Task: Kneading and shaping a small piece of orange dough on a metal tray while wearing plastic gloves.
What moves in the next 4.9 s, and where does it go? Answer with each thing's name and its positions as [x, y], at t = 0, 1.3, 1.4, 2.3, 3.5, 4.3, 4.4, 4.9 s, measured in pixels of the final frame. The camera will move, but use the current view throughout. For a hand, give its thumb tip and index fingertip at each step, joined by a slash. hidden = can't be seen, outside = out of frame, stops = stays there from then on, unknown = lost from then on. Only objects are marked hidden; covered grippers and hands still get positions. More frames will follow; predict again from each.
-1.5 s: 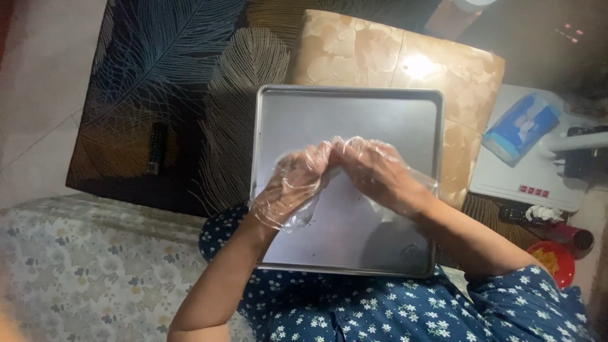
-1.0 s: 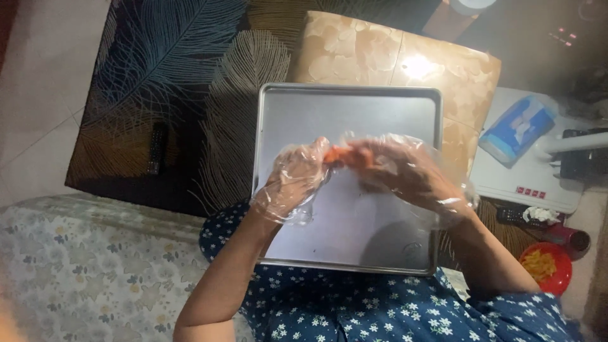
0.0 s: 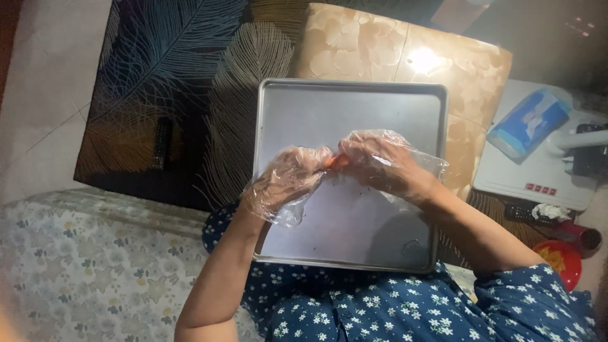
orange dough: [336, 162] [347, 158] [348, 157] [346, 164] [347, 165] [350, 168] [351, 167] [347, 163]
left hand: [327, 166]/[323, 166] [314, 172]/[311, 168] [325, 166]/[337, 153] [330, 177]/[332, 181] [334, 176]/[330, 166] [331, 168]/[331, 162] [333, 184]/[332, 165] [351, 167]/[340, 171]
right hand: [363, 168]/[354, 159] [364, 158]/[357, 164] [373, 148]/[342, 151] [350, 171]/[346, 169] [346, 182]/[337, 174] [359, 175]/[344, 160] [361, 173]/[352, 148] [367, 191]/[344, 184]

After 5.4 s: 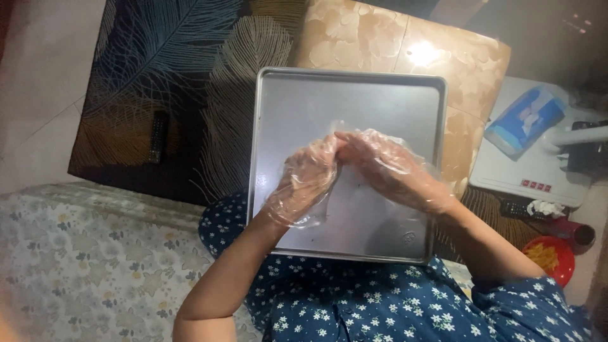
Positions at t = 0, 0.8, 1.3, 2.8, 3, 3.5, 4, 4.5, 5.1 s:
left hand: [329, 152]/[330, 153] [332, 177]/[326, 158] [331, 165]/[327, 158] [362, 159]/[374, 118] [408, 206]/[429, 201] [314, 165]/[286, 131] [319, 153]/[322, 135] [335, 159]/[333, 145] [346, 173]/[337, 162]
right hand: [364, 166]/[358, 163] [356, 164]/[342, 152] [377, 148]/[347, 142] [443, 129]/[422, 82] [439, 134]/[407, 85] [339, 169]/[330, 143] [355, 141]/[330, 139] [368, 165]/[353, 119] [346, 169]/[344, 170]

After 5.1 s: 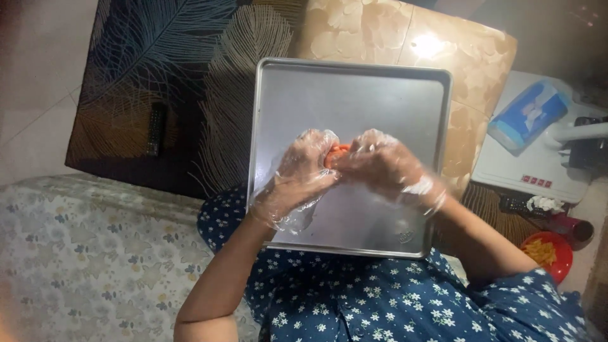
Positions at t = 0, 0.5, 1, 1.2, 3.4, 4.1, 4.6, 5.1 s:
orange dough: [338, 156] [344, 154] [338, 160] [341, 156] [341, 162] [354, 147] [347, 162] [334, 155]
left hand: [345, 167]/[336, 156] [309, 162]/[310, 162] [315, 159]/[325, 162] [311, 177]/[321, 162] [320, 183]/[328, 163] [307, 172]/[303, 132] [338, 192]/[341, 149] [338, 173]/[327, 150]
right hand: [346, 163]/[344, 165] [349, 150]/[343, 146] [351, 170]/[348, 152] [363, 177]/[346, 136] [385, 133]/[362, 129] [338, 145]/[335, 140] [352, 181]/[346, 161] [330, 163]/[328, 146]

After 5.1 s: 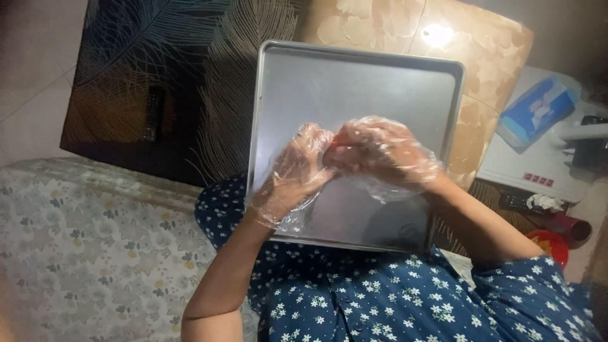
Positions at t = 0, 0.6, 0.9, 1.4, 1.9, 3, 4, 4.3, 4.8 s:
orange dough: [339, 149] [350, 146] [350, 140] [350, 148] [343, 137] [349, 146] stops
left hand: [342, 167]/[331, 143] [317, 156]/[324, 156] [330, 146]/[336, 136] [344, 175]/[342, 139] [332, 136]/[334, 132] [331, 147]/[330, 145] [311, 137]/[305, 148] [325, 145]/[322, 146] [410, 205]/[392, 146]
right hand: [334, 158]/[333, 140] [368, 153]/[357, 141] [362, 148]/[352, 138] [373, 162]/[364, 127] [356, 134]/[344, 138] [361, 144]/[352, 140] [368, 141]/[341, 130] [343, 150]/[334, 129] [430, 106]/[400, 60]

